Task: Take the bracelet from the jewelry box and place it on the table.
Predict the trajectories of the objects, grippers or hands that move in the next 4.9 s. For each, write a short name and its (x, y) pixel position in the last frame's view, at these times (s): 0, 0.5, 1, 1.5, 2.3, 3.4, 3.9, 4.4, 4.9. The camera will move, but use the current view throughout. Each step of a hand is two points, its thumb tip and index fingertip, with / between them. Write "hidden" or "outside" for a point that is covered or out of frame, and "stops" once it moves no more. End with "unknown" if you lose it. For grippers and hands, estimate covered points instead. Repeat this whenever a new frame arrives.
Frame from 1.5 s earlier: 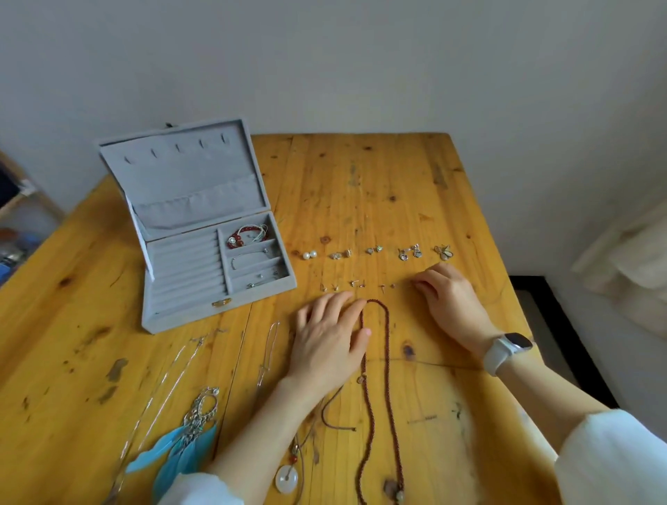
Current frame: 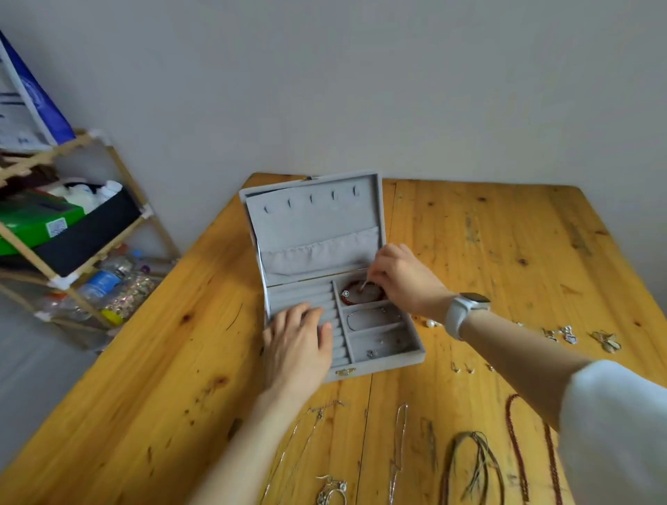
cord bracelet with red beads: (360, 288) (443, 279) (565, 352) (619, 482) (615, 460) stops
red bead bracelet: (362, 294) (367, 293) (383, 309) (505, 484) outside outside stops
silver bangle bracelet: (372, 317) (372, 317) (372, 317) (372, 317) (372, 317) (372, 317) (372, 316) (433, 325) outside
left hand: (327, 316)/(322, 301) (345, 285)/(337, 278) (383, 298)/(389, 299) (495, 454)/(519, 461) outside/(658, 474) (331, 339)/(312, 312) (329, 343)/(311, 312) (338, 352)/(321, 319) outside
right hand: (376, 267)/(369, 269) (449, 260)/(442, 264) (575, 331)/(564, 334) (617, 449)/(595, 440) outside (435, 327)/(426, 316) (396, 301)/(394, 292) (441, 293)/(447, 305) outside

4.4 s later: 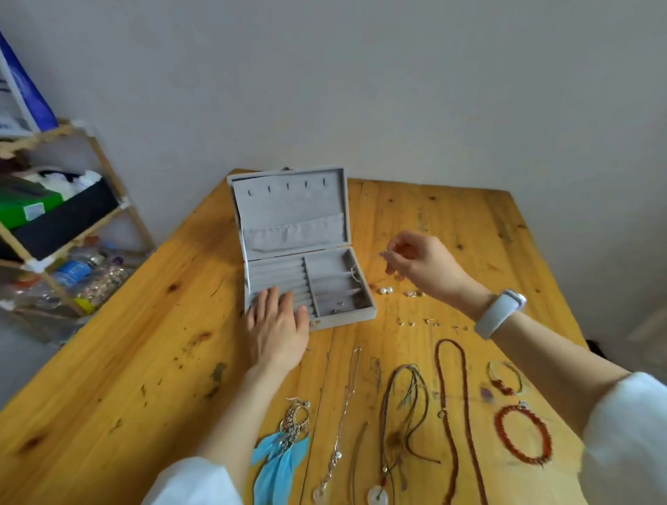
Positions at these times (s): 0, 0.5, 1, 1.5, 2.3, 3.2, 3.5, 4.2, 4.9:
silver bangle bracelet: (373, 271) outside outside outside outside hidden hidden outside outside
thin chain bracelet: (340, 307) (340, 307) hidden hidden hidden (335, 306) (331, 304) (450, 353) outside
left hand: (304, 303)/(291, 283) (486, 440)/(484, 420) outside outside outside/(503, 487) (287, 305)/(278, 281) (287, 305)/(279, 280) (427, 363)/(459, 361) outside
right hand: (382, 252)/(385, 259) outside (539, 475)/(535, 468) (537, 459)/(539, 451) (542, 454)/(540, 449) (339, 291)/(329, 293) (334, 292)/(338, 298) (454, 321)/(456, 330) outside

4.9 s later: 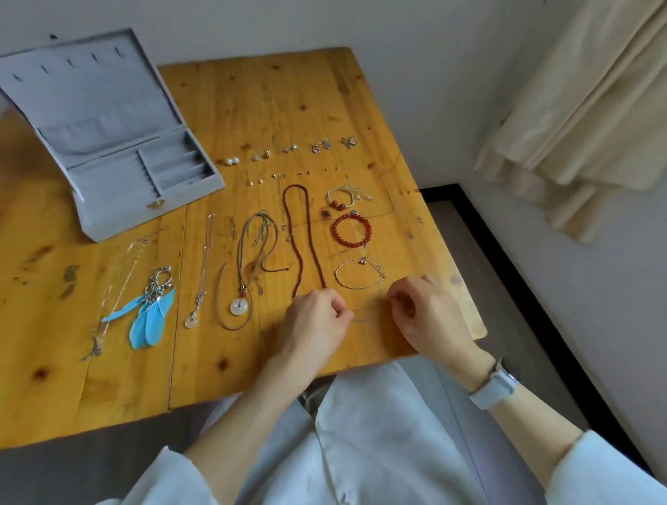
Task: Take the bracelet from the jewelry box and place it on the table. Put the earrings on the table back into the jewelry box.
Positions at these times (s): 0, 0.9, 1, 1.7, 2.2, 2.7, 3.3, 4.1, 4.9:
thin chain bracelet: (368, 315) (344, 310) (344, 310) hidden hidden hidden hidden hidden hidden
pearl earring: (228, 161) (228, 161) (228, 161) (228, 161) hidden hidden (164, 146) (81, 171) (76, 175)
pearl earring: (236, 160) (236, 160) (236, 160) (239, 164) (263, 139) (282, 135) (222, 135) (156, 160) (132, 159)
left hand: (350, 305)/(347, 308) (287, 239)/(290, 225) (267, 219)/(271, 207) (212, 152)/(215, 146) (242, 149)/(231, 124) (253, 150)/(266, 140) (162, 151)/(170, 145) (62, 194)/(76, 187) (83, 194)/(78, 170)
right hand: (400, 302)/(390, 299) (327, 236)/(322, 235) (310, 222)/(307, 222) (232, 151)/(235, 149) (257, 132)/(258, 132) (280, 128)/(278, 129) (223, 134)/(215, 132) (155, 156)/(150, 155) (132, 156)/(129, 154)

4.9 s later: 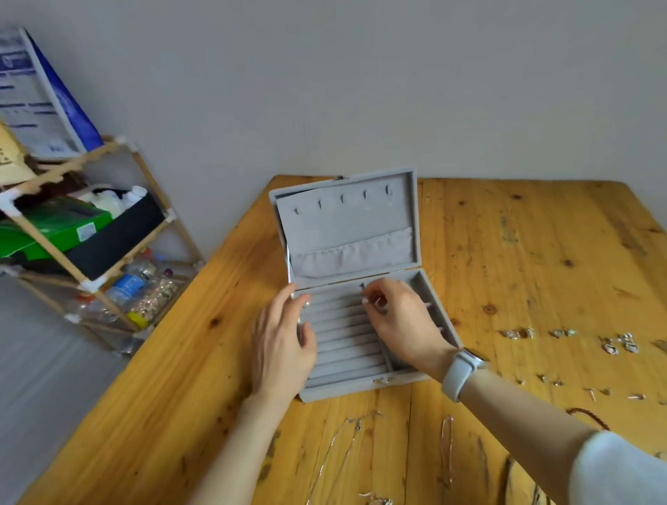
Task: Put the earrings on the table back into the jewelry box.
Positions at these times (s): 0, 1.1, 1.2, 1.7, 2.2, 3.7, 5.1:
pearl earring: (365, 301) (317, 301) stops
ornate silver earring: (511, 334) (511, 334) (512, 332) (517, 325) (428, 291) (345, 294) (348, 294)
ornate silver earring: (526, 333) (526, 333) (527, 332) (529, 326) (484, 297) (383, 289) (356, 293)
left hand: (305, 327)/(308, 298) (334, 323)/(329, 292) (402, 326)/(403, 303) (524, 323)/(521, 311) (421, 294)/(427, 284) (342, 301)/(343, 287) (337, 321)/(345, 296)
right hand: (366, 297)/(362, 292) (402, 295)/(389, 287) (469, 306)/(457, 298) (536, 335)/(527, 328) (488, 303)/(475, 295) (385, 286)/(375, 274) (383, 291)/(376, 279)

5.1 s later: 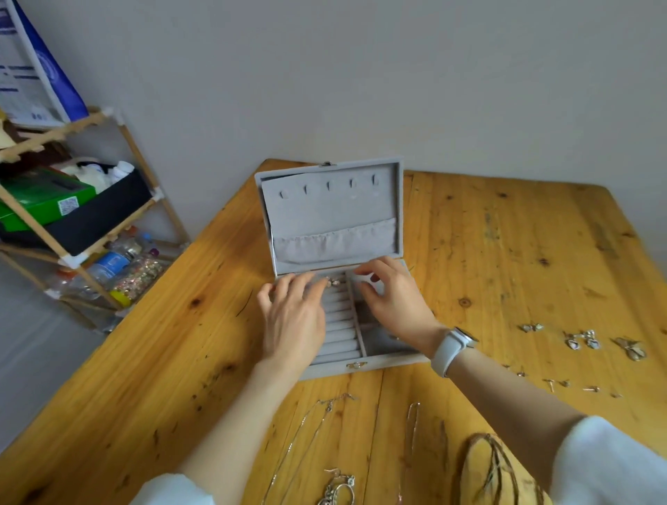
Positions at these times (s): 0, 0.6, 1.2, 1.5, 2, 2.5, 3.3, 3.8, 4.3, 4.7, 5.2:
small crystal stud earring: (526, 328) (526, 328) (506, 321) (402, 305) (303, 300) (310, 304) (311, 307) (312, 305) stops
small crystal stud earring: (538, 327) (542, 327) (548, 310) (443, 297) (373, 299) (372, 302) (370, 304) (368, 304) (326, 302) stops
left hand: (314, 309)/(323, 284) (509, 320)/(509, 300) (505, 315)/(504, 312) (400, 307)/(406, 302) (297, 299)/(304, 299) (304, 293)/(317, 299) (301, 298)/(312, 292) (314, 311)/(317, 306) (306, 314)/(308, 300) (311, 311)/(312, 305) (307, 298)/(312, 296)
right hand: (360, 280)/(353, 269) (541, 322)/(530, 307) (540, 311)/(535, 307) (446, 300)/(438, 294) (376, 300)/(368, 295) (377, 303)/(368, 297) (375, 304)/(367, 298) (375, 305)/(366, 299) (328, 296)/(323, 295) (324, 290)/(317, 289) (322, 293)/(321, 292)

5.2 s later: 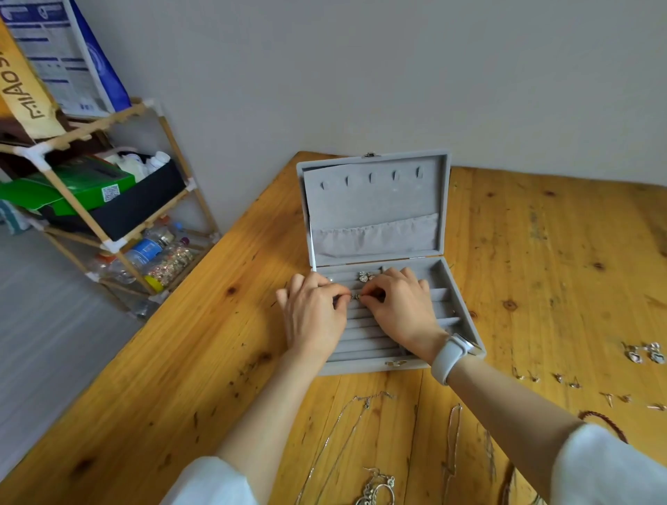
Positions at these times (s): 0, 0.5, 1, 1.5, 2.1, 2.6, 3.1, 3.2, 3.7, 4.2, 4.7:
silver heart drop earring: (632, 353) (632, 353) (632, 353) (632, 353) (639, 348) (507, 360) (309, 470) (301, 473) outside (338, 477) (314, 412)
silver heart drop earring: hidden hidden hidden hidden outside (598, 366) (458, 461) (443, 476) outside (409, 488) (350, 429)
left hand: (345, 292)/(349, 290) (377, 312)/(378, 305) (384, 318)/(383, 307) (593, 338)/(593, 322) (638, 340)/(639, 339) (495, 335)/(521, 334) (313, 439)/(331, 420) (304, 451)/(316, 430) (353, 503)/(352, 475) (340, 455)/(341, 435) (313, 390)/(322, 385)
right hand: (361, 288)/(359, 287) (415, 287)/(407, 275) (421, 289)/(410, 282) (665, 336)/(646, 322) outside (584, 355)/(588, 355) (455, 439)/(434, 440) (443, 459)/(433, 458) (439, 483)/(437, 494) (398, 452)/(392, 445) (343, 407)/(343, 408)

